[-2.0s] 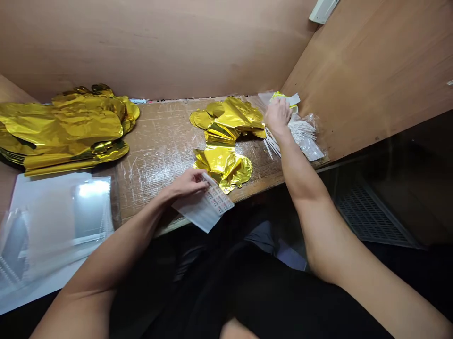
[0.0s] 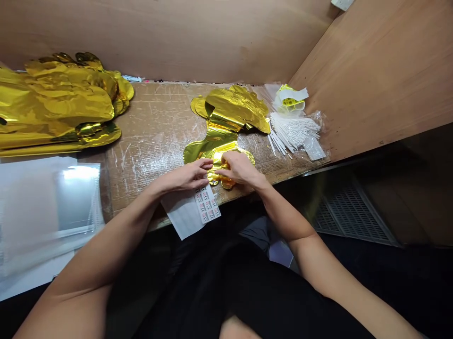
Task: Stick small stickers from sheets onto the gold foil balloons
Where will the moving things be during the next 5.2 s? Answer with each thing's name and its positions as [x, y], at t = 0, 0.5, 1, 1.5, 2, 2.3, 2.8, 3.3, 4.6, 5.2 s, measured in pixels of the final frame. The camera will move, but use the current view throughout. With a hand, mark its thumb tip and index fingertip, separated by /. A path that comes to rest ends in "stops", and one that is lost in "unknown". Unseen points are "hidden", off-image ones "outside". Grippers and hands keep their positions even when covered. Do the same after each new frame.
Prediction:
white sticker sheet: [192, 210] [198, 172] [203, 180] [195, 199] [191, 208] [203, 196] [203, 179] [202, 185] [201, 185] [198, 186]
gold foil balloon: [218, 155] [231, 157] [231, 157] [231, 157] [222, 162] [225, 153] stops
left hand: [211, 182]/[207, 186] [193, 146]/[190, 153] [200, 153]/[197, 160] [207, 171]/[210, 171] [207, 179]/[216, 175] [208, 171]/[207, 173] [196, 153]/[198, 158] [199, 155]/[194, 164] [204, 156]/[198, 164] [202, 157]/[197, 163]
right hand: [218, 170]/[224, 166] [262, 106]/[257, 111] [221, 169]/[213, 165] [227, 164]/[227, 166] [229, 172]/[231, 169] [225, 165]/[232, 171] [232, 157]/[229, 152] [227, 176]/[224, 168] [222, 176]/[222, 166] [224, 177]/[224, 173]

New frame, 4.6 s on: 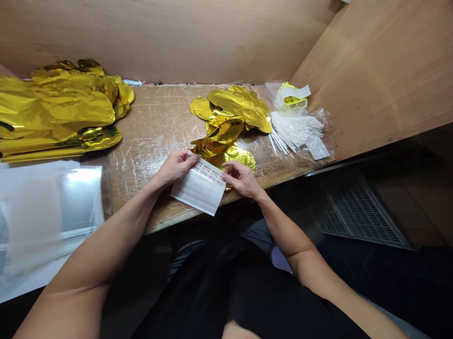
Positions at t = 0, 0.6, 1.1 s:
white sticker sheet: [200, 186] [197, 188] [197, 196]
left hand: [202, 157]/[197, 165] [201, 158]/[196, 164] [210, 175]/[214, 173]

